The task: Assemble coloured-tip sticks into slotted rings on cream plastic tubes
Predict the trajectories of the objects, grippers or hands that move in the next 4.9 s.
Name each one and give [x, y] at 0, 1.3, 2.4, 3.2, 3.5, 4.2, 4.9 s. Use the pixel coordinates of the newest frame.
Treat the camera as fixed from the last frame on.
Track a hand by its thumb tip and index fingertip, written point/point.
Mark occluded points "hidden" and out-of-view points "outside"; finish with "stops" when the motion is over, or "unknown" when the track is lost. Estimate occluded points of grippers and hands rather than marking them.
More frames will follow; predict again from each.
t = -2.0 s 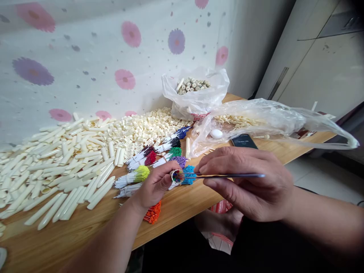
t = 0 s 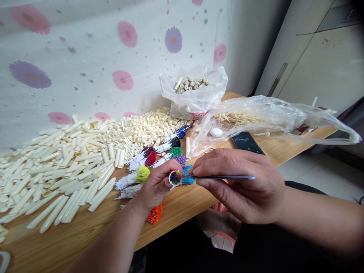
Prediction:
cream slotted tube with coloured sticks: [175, 178] [176, 179] [179, 179] [178, 176] [170, 163] [169, 166] [172, 173]
metal tweezers: [221, 177] [221, 177] [222, 170] [227, 163] [223, 141] [205, 179] [205, 179]
left hand: [174, 181]/[183, 178] [172, 183]/[183, 183] [172, 177]/[181, 188] [170, 176]/[183, 181] [170, 171]/[177, 173] [180, 167]/[175, 175] [181, 171]/[177, 178]
right hand: [203, 181]/[193, 182] [207, 182]/[197, 184] [206, 178]/[200, 180] [213, 171]/[207, 173] [221, 146]/[220, 150] [214, 154]/[215, 156] [202, 181]/[199, 175]

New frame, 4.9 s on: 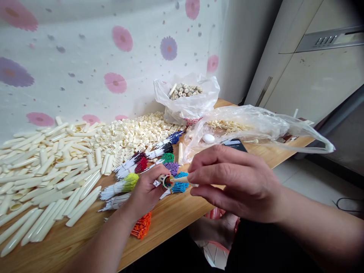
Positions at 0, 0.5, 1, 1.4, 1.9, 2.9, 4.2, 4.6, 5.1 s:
cream slotted tube with coloured sticks: [163, 181] [165, 182] [169, 176] [170, 178] [172, 176] [171, 177] [172, 175] [169, 177] [174, 179]
cream plunger cap with stem: [184, 180] [171, 184] [177, 175] [183, 173] [181, 174] [180, 177] [181, 172] stops
left hand: [173, 180]/[169, 186] [174, 181]/[170, 185] [170, 179]/[175, 176] [175, 183]/[171, 181] [174, 181]/[176, 176] [174, 181]/[177, 170] [172, 179]/[172, 173] [175, 180]/[171, 175] [180, 181]/[179, 190]
right hand: [193, 194]/[189, 187] [179, 191]/[173, 190] [185, 181]/[177, 178] [187, 177]/[186, 176] [185, 175]/[184, 175] [188, 182]/[182, 179] [183, 173]/[187, 177] [187, 172]/[182, 175] [184, 172]/[186, 175]

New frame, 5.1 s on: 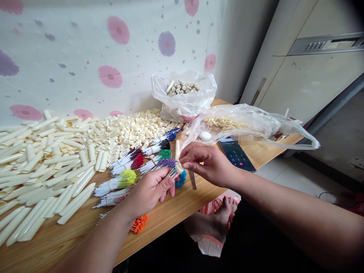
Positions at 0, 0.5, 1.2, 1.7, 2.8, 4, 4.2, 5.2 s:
cream slotted tube with coloured sticks: [172, 174] [169, 170] [171, 172] [172, 177] [171, 186] [170, 173] [173, 173] [179, 175]
cream plunger cap with stem: [179, 168] [178, 164] [179, 165] [183, 163] [181, 187] [182, 164] [183, 168] [188, 164]
left hand: [177, 176]/[176, 185] [172, 174]/[170, 166] [173, 174]/[168, 186] [171, 176]/[180, 178] [170, 187]/[180, 180] [173, 176]/[171, 170] [175, 178]/[177, 168] [181, 180]/[180, 189]
right hand: [182, 166]/[184, 170] [181, 161]/[186, 166] [183, 162]/[184, 167] [188, 160]/[189, 163] [192, 190]/[192, 202] [189, 163]/[186, 166] [190, 166]/[188, 169] [188, 161]/[191, 163]

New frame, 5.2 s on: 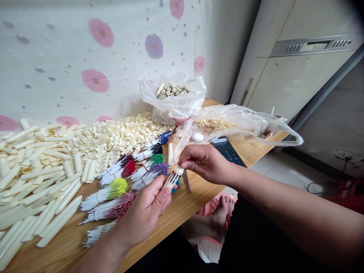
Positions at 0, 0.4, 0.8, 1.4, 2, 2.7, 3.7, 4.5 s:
cream slotted tube with coloured sticks: [171, 181] [169, 190] [171, 190] [172, 184] [174, 182] [168, 188] [168, 192] [165, 186]
cream plunger cap with stem: [179, 170] [179, 173] [181, 177] [180, 172] [181, 172] [182, 188] [178, 199] [173, 184]
left hand: [173, 187]/[172, 196] [165, 188]/[175, 201] [168, 192]/[177, 202] [175, 188]/[173, 199] [171, 185]/[175, 199] [166, 193]/[174, 183] [172, 194]/[177, 187] [169, 191]/[172, 180]
right hand: [179, 167]/[182, 169] [184, 169]/[181, 174] [187, 173]/[184, 178] [185, 170]/[184, 171] [182, 164]/[185, 169] [194, 194]/[192, 201] [187, 206]/[188, 217] [183, 182]/[180, 193]

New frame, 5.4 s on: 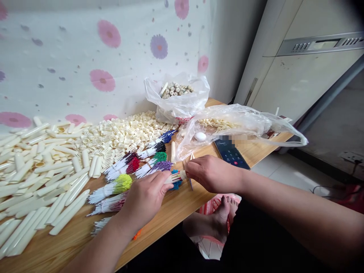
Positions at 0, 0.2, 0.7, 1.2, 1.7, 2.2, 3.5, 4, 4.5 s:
cream slotted tube with coloured sticks: [172, 178] [175, 180] [174, 179] [170, 182] [169, 187] [177, 185] [187, 85] hidden hidden
cream plunger cap with stem: [183, 174] [184, 178] [182, 163] [178, 161] [180, 161] [186, 175] hidden hidden hidden
left hand: [171, 181]/[172, 177] [171, 184]/[171, 183] [178, 181]/[178, 189] [176, 178]/[179, 183] [176, 177]/[178, 184] [179, 187]/[183, 185] [147, 167]/[147, 161] [151, 164]/[149, 159] [153, 166]/[151, 159]
right hand: [189, 175]/[193, 181] [186, 179]/[191, 184] [186, 168]/[186, 165] [176, 174]/[177, 158] [189, 161]/[179, 159] [193, 168]/[191, 165] [194, 92]/[192, 94] [246, 166]/[236, 156] [241, 143]/[237, 142]

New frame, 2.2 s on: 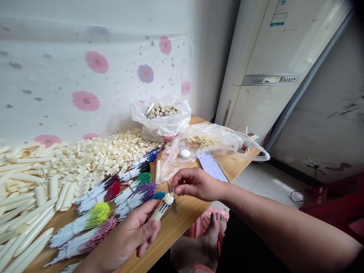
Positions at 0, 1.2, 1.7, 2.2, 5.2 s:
cream slotted tube with coloured sticks: [160, 212] [171, 110] hidden hidden hidden
left hand: [161, 214]/[167, 210] [129, 194]/[130, 186] [133, 190]/[131, 184] [135, 192]/[134, 185] [109, 212]/[108, 195]
right hand: [173, 193]/[173, 189] [177, 115]/[176, 116] [227, 182]/[218, 173] [221, 160]/[217, 159] [128, 210]/[130, 207]

